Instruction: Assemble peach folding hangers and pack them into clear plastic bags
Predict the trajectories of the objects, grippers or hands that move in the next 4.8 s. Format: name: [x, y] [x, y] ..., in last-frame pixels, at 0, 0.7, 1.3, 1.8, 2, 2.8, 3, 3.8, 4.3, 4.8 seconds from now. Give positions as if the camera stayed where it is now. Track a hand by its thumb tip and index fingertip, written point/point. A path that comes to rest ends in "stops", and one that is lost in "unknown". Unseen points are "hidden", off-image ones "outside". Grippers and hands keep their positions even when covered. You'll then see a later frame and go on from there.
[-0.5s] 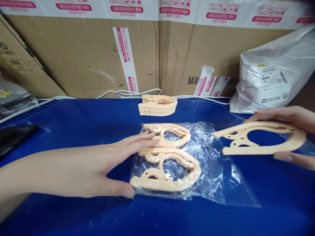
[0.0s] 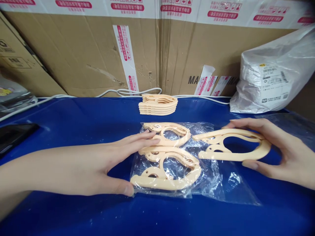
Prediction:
peach folding hanger: [232, 145] [219, 144] [225, 151] [218, 116] [168, 139] [165, 137] [163, 137] [163, 135] [162, 143] [162, 142]
right hand: [236, 156]/[232, 125] [225, 154]/[221, 128] [218, 148]/[213, 145] [226, 100]/[224, 114] [171, 119]/[175, 134] [166, 135]/[160, 116] [155, 168]/[160, 111] [162, 138]/[148, 144] [162, 158]/[159, 129] [154, 176]/[155, 129]

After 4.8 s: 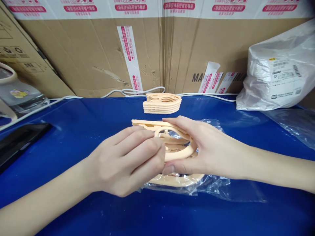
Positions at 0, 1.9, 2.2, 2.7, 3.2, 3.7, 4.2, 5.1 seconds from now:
peach folding hanger: [167, 139] [239, 143] [207, 144] [190, 140] [180, 143] [177, 147] [172, 147] [169, 144]
clear plastic bag: [192, 178] [192, 158] [192, 160] [187, 158] [186, 158] [185, 159] [180, 158] [181, 159]
left hand: [154, 160]/[167, 157] [155, 194]/[157, 123] [154, 192]/[159, 124] [159, 181]/[163, 128] unknown
right hand: [161, 170]/[160, 127] [235, 157]/[226, 129] [212, 162]/[205, 132] [197, 154]/[188, 130] [207, 157]/[199, 152] [198, 161]/[185, 154] [196, 169]/[177, 150] [199, 154]/[192, 144]

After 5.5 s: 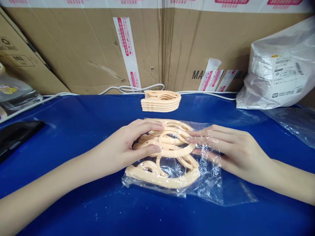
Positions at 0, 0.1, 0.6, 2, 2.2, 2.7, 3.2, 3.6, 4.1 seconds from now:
peach folding hanger: [164, 173] [164, 173] [164, 173] hidden hidden hidden [183, 167] [224, 146] [193, 110]
peach folding hanger: [166, 143] [167, 142] [171, 144] [173, 134] [173, 137] [172, 137] [180, 141] [219, 127] [194, 100]
clear plastic bag: [180, 159] [181, 159] [188, 162] [181, 142] [179, 145] [178, 144] [183, 151] [224, 133] [197, 103]
stack of peach folding hangers: [161, 101] [161, 101] [161, 101] [161, 101] [161, 101] [161, 101] [161, 101] [161, 100] [148, 100]
left hand: [161, 150]/[166, 131] [161, 149]/[168, 130] [170, 168]/[178, 132] [205, 175]/[211, 178] [201, 188]/[206, 192] [214, 200]/[213, 197] [149, 103]/[126, 62] [153, 111]/[143, 75] [140, 111]/[133, 76]
right hand: [200, 152]/[188, 143] [201, 152]/[188, 144] [218, 125]/[215, 129] [199, 145]/[186, 127] [197, 149]/[179, 128] [193, 155]/[173, 134] [203, 190]/[183, 134] [237, 157]/[216, 121] [203, 115]/[193, 95]

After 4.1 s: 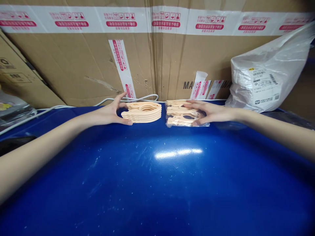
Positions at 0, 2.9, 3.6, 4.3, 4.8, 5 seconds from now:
clear plastic bag: [291, 119] [184, 180] [183, 174] [184, 174] [184, 160] [184, 161]
left hand: [134, 123]/[127, 91] [157, 184]/[164, 148] [159, 177]/[152, 141] [153, 202]/[150, 136] [148, 161]/[148, 136] [146, 168]/[146, 135]
right hand: [193, 125]/[184, 105] [204, 153]/[215, 159] [199, 141]/[203, 136] [208, 136]/[197, 121] [200, 135]/[197, 122] [202, 138]/[201, 128]

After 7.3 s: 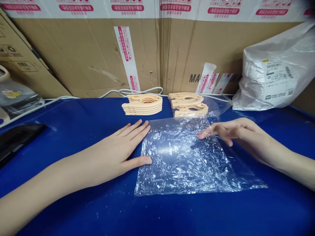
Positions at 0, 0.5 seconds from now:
left hand: [150, 160]/[151, 127] [137, 185]/[145, 129]
right hand: [220, 131]/[232, 148] [208, 147]/[233, 147]

